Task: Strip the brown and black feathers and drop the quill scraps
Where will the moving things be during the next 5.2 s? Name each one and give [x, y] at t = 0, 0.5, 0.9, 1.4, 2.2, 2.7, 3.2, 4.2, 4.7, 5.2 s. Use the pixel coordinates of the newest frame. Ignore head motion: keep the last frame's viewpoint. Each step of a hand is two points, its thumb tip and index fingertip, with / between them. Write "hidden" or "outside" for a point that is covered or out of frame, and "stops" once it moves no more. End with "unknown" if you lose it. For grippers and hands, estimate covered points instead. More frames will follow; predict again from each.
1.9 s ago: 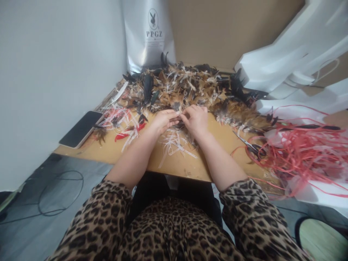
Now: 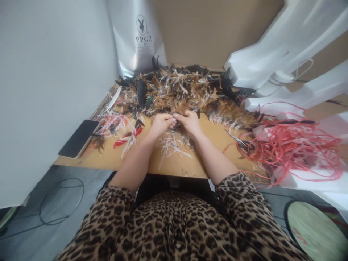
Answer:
bunch of brown feathers: [176, 110] [159, 103] [161, 102] [167, 100] [160, 102] [162, 102] [170, 107] [173, 110] [161, 102] [159, 101]
left hand: [177, 119]/[177, 121] [164, 108]/[164, 109] [167, 106]/[167, 109] [172, 105]/[172, 107] [166, 108]/[164, 111] [168, 109]/[167, 111] [174, 114]/[174, 116] [176, 117]/[174, 120] [167, 108]/[166, 111] [164, 106]/[164, 109]
right hand: [174, 114]/[178, 118] [175, 121]/[173, 122] [170, 121]/[172, 121] [181, 113]/[182, 114] [183, 113]/[184, 113] [176, 118]/[176, 116] [181, 108]/[183, 112] [174, 111]/[178, 115] [173, 117]/[173, 117] [166, 127]/[165, 128]

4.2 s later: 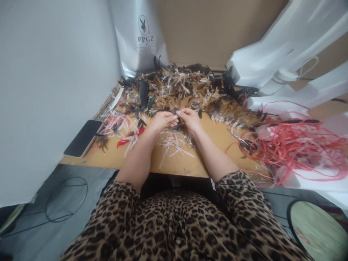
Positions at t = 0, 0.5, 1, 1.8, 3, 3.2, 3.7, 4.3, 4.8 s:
bunch of brown feathers: [175, 110] [163, 102] [161, 101] [176, 111] [160, 101] [161, 102] [167, 105] [174, 110] [175, 111]
left hand: [178, 116]/[176, 120] [169, 107]/[168, 111] [167, 106]/[166, 109] [177, 117]/[175, 120] [167, 106]/[165, 110] [168, 107]/[166, 111] [173, 112]/[171, 115] [177, 116]/[174, 119] [177, 118]/[177, 121]
right hand: [176, 111]/[180, 115] [175, 117]/[175, 117] [168, 127]/[167, 128] [178, 120]/[178, 121] [178, 124]/[178, 124] [176, 127]/[176, 127] [186, 111]/[188, 111] [178, 119]/[179, 119] [179, 118]/[179, 115]

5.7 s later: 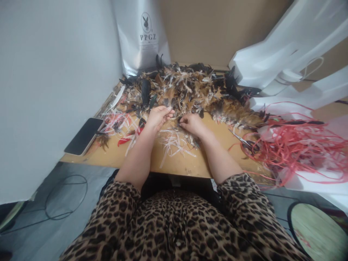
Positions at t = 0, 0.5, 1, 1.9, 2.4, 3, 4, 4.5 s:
bunch of brown feathers: [166, 101] [169, 103] [179, 111] [176, 106] [177, 107] [179, 109] [176, 107] [169, 101]
left hand: [173, 107]/[171, 111] [174, 111]/[173, 112] [183, 119]/[184, 118] [180, 114]/[179, 114] [181, 113]/[180, 115] [182, 116]/[180, 118] [180, 113]/[179, 115] [173, 107]/[173, 110]
right hand: [182, 124]/[180, 124] [186, 110]/[186, 111] [187, 107]/[187, 110] [182, 111]/[184, 113] [182, 110]/[184, 113] [180, 112]/[183, 114] [179, 117]/[179, 115] [188, 117]/[188, 118]

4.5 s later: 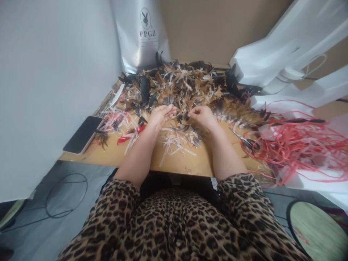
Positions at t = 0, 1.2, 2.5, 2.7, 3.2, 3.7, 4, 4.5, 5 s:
bunch of brown feathers: [169, 99] [169, 102] [177, 105] [177, 106] [178, 106] [160, 97] [163, 98] [169, 101] [173, 104]
left hand: [173, 105]/[173, 108] [175, 107]/[175, 109] [180, 112]/[179, 114] [181, 113]/[179, 115] [182, 114]/[180, 115] [167, 102]/[167, 104] [170, 104]/[169, 106] [174, 108]/[171, 110] [176, 111]/[175, 113]
right hand: [188, 115]/[188, 116] [192, 125]/[192, 126] [181, 109]/[182, 109] [181, 108]/[182, 110] [180, 109]/[183, 111] [181, 115]/[179, 115] [179, 116]/[177, 115] [186, 115]/[184, 115] [186, 113]/[185, 113]

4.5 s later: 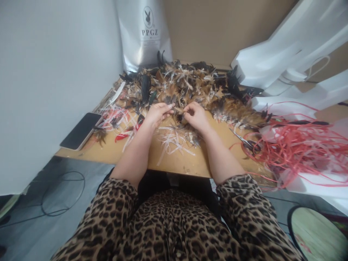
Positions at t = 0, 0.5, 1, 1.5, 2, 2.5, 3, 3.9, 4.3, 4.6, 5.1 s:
bunch of brown feathers: [169, 99] [173, 103] [174, 101] [177, 104] [177, 104] [166, 98] [169, 100] [173, 103] [173, 102] [176, 104] [176, 104]
left hand: [174, 106]/[171, 109] [176, 110]/[175, 111] [177, 108]/[175, 110] [179, 110]/[179, 112] [179, 111]/[177, 113] [172, 104]/[171, 106] [174, 107]/[173, 108] [177, 111]/[178, 111] stops
right hand: [186, 114]/[184, 114] [186, 112]/[185, 112] [179, 109]/[181, 108] [183, 107]/[186, 110] [182, 110]/[182, 111] [177, 119]/[176, 120] [181, 115]/[180, 116] [182, 111]/[181, 112] [182, 107]/[182, 110] stops

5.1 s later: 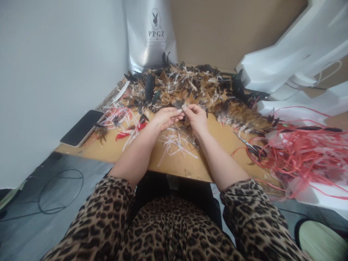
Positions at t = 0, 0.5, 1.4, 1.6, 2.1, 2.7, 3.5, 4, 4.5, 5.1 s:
bunch of brown feathers: [179, 104] [176, 101] [166, 96] [166, 97] [169, 97] [178, 103] [175, 100] [181, 105] [183, 106] [171, 98]
left hand: [182, 111]/[182, 112] [181, 108]/[179, 110] [172, 101]/[171, 104] [173, 101]/[173, 105] [175, 101]/[172, 106] [183, 110]/[179, 112] [180, 107]/[179, 109] [184, 112]/[182, 114] [185, 114]/[183, 116] [178, 105]/[175, 108]
right hand: [184, 106]/[185, 110] [181, 111]/[183, 107] [184, 116]/[184, 117] [177, 120]/[180, 120] [194, 113]/[196, 113] [193, 116]/[193, 117] [188, 105]/[191, 110] [185, 110]/[187, 112] [185, 109]/[188, 113] [186, 118]/[181, 116]

